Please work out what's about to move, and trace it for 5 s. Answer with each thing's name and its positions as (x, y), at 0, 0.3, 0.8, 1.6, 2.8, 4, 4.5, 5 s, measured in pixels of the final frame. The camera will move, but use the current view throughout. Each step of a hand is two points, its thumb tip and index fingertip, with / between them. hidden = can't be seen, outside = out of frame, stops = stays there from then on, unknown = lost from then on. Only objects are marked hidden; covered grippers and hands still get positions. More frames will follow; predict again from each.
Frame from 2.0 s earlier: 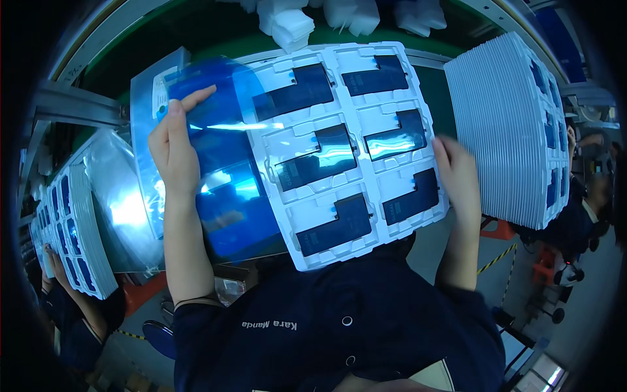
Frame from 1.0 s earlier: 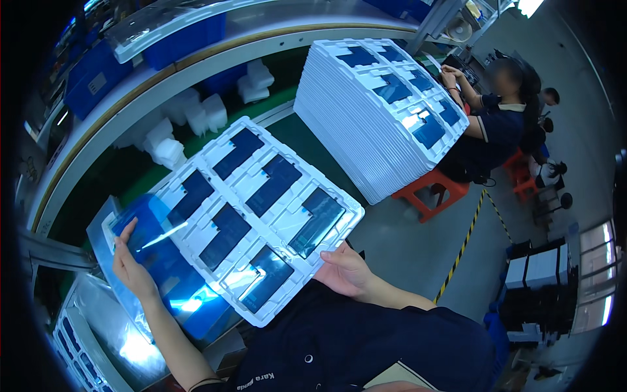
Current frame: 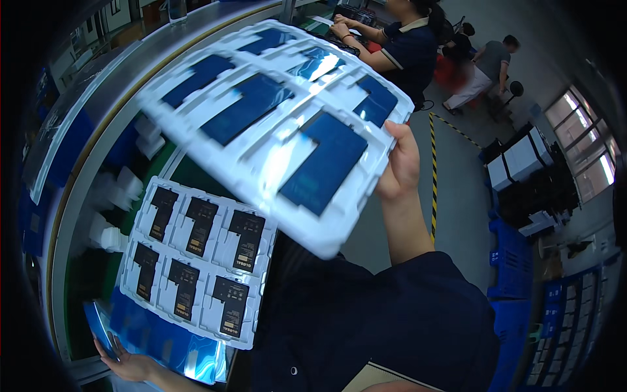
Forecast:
white battery tray: (289, 103) (299, 76) (266, 58) (212, 112) stops
clear backing sheet for blue films: (103, 328) (107, 330) (110, 327) (139, 292) (148, 312) (158, 315) (148, 310) (170, 293)
blue protective film: hidden hidden hidden hidden (249, 314) (245, 302) (239, 307) (239, 308)
left hand: (103, 360)/(94, 339) (108, 356)/(99, 336) (108, 356)/(100, 338) (153, 318)/(127, 302) (114, 338)/(117, 309) (110, 343)/(110, 313) (119, 332)/(113, 313) (180, 321)/(148, 290)
right hand: (393, 121)/(366, 99) (388, 92)/(370, 82) (343, 60)/(345, 52) (177, 282)/(146, 243) (236, 297)/(222, 289) (242, 289)/(229, 277) (238, 283)/(208, 263) (192, 286)/(164, 250)

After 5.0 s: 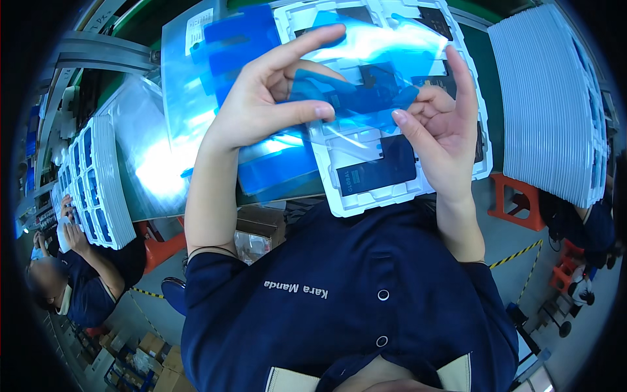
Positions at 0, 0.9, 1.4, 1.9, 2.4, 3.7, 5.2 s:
clear backing sheet for blue films: (367, 83) (355, 101) (318, 87) (317, 86) (315, 86) (316, 87) hidden
blue protective film: (353, 96) (364, 128) (454, 154) (453, 154) (452, 153) (460, 151) (450, 155)
blue protective film: (377, 41) (354, 63) (320, 33) (319, 30) (318, 29) (320, 31) hidden
left hand: (330, 115)/(339, 44) (313, 77)/(329, 63) (235, 29)/(285, 34) stops
right hand: (402, 115)/(431, 56) (400, 152)/(399, 143) (485, 155)/(487, 136) (484, 155)/(485, 137) (478, 152)/(481, 133) (485, 157)/(489, 143) (477, 151)/(479, 138)

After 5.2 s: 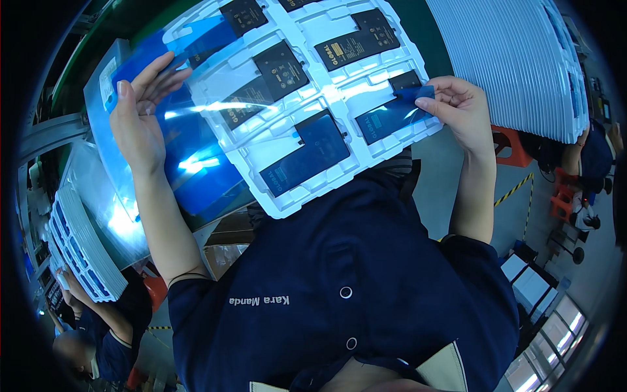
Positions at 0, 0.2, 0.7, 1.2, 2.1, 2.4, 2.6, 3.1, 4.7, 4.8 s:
clear backing sheet for blue films: hidden hidden (217, 97) (216, 89) (221, 97) (237, 88) (264, 133) (105, 202) stops
blue protective film: (395, 115) (395, 115) (393, 114) (390, 114) (379, 120) stops
blue protective film: hidden hidden (200, 40) (201, 40) (197, 54) (222, 42) (246, 42) (278, 8) (254, 93) (255, 93)
right hand: (422, 103)/(421, 87) (422, 104)/(420, 88) (419, 102)/(418, 86) (430, 96)/(432, 56) (270, 59)/(257, 35) (296, 36)/(285, 21) (325, 24)/(309, 19) (326, 17)/(315, 3) (294, 68)/(291, 51) (294, 68)/(291, 51)

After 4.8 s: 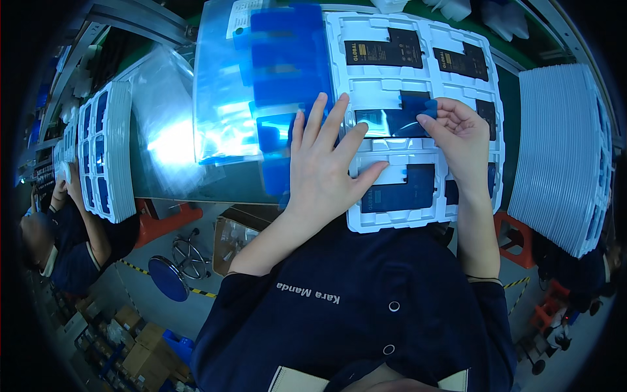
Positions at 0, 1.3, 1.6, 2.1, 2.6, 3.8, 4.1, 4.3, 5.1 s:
clear backing sheet for blue films: (292, 98) (277, 95) (348, 128) (340, 117) (297, 94) (302, 95) (308, 98) (336, 113) (339, 129)
blue protective film: hidden hidden (364, 180) (370, 173) (471, 123) (464, 122) (461, 121) (467, 123) (461, 120)
left hand: (376, 164)/(362, 130) (281, 145)/(277, 124) (360, 185)/(356, 147) (363, 183)/(356, 161) (273, 168)/(300, 118) (277, 152)/(304, 113) (303, 140)/(305, 116) (339, 170)/(338, 137) (343, 176)/(326, 131)
right hand: (424, 118)/(426, 103) (384, 174)/(386, 121) (402, 173)/(398, 148) (413, 179)/(415, 165) (494, 126)/(495, 110) (487, 122)/(490, 108) (481, 123)/(487, 106) (482, 127)/(505, 94) (400, 166)/(396, 145)

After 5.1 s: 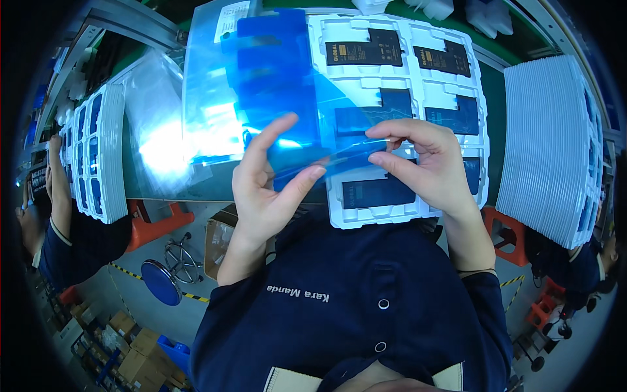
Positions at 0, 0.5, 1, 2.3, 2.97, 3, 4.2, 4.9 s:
clear backing sheet for blue films: (318, 127) (289, 135) (224, 76) (237, 79) (238, 80) (238, 80) (274, 90) (270, 95)
blue protective film: (338, 160) (341, 158) (401, 39) (370, 52) stops
blue protective film: hidden hidden hidden hidden hidden hidden (285, 90) (310, 120)
left hand: (321, 172)/(304, 129) (304, 177)/(289, 147) (153, 108)/(216, 74) (170, 107)/(219, 87) (169, 106)/(219, 87) (169, 106)/(218, 87) (267, 113)/(261, 87) (221, 123)/(258, 85)
right hand: (378, 161)/(373, 140) (365, 160)/(361, 141) (407, 50)/(405, 37) (392, 49)/(395, 40) (392, 50)/(395, 41) (392, 50)/(395, 41) (319, 104)/(305, 83) (370, 131)/(346, 122)

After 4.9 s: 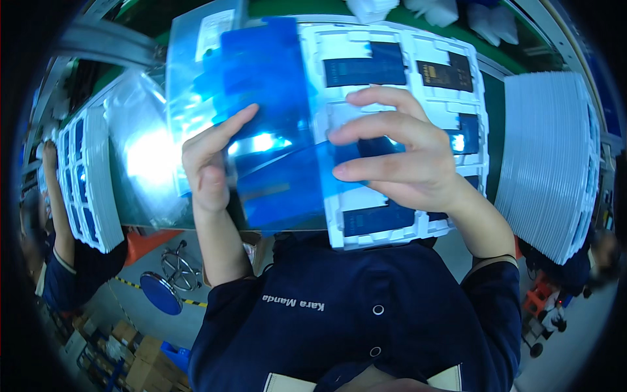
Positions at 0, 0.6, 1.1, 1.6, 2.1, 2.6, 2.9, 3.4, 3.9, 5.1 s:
white battery tray: (411, 135) (411, 135) (411, 135) (411, 135) (411, 135) (412, 142) (425, 149) (427, 151) (550, 219) (589, 171)
clear backing sheet for blue films: (265, 132) (254, 113) (253, 116) (254, 118) (260, 121) (264, 123) (264, 124) (266, 126) (262, 115) (227, 131)
blue protective film: (313, 171) (456, 71) (452, 74) (452, 75) (455, 76) (455, 76) (455, 76) (455, 76) (455, 76) hidden
left hand: (214, 171)/(249, 112) (164, 163)/(235, 114) (167, 160)/(232, 117) (173, 158)/(233, 118) (190, 151)/(236, 114) (202, 132)/(239, 106) (205, 131)/(241, 105) (198, 125)/(236, 103) (175, 123)/(231, 102) (195, 179)/(172, 135)
right hand: (373, 167)/(351, 164) (471, 75)/(470, 66) (465, 76)/(466, 65) (463, 77)/(464, 64) (479, 107)/(491, 94) (485, 191)/(486, 192) (510, 205)/(499, 193) (455, 230)/(456, 195) (536, 296)/(553, 257) (583, 229)/(584, 220)

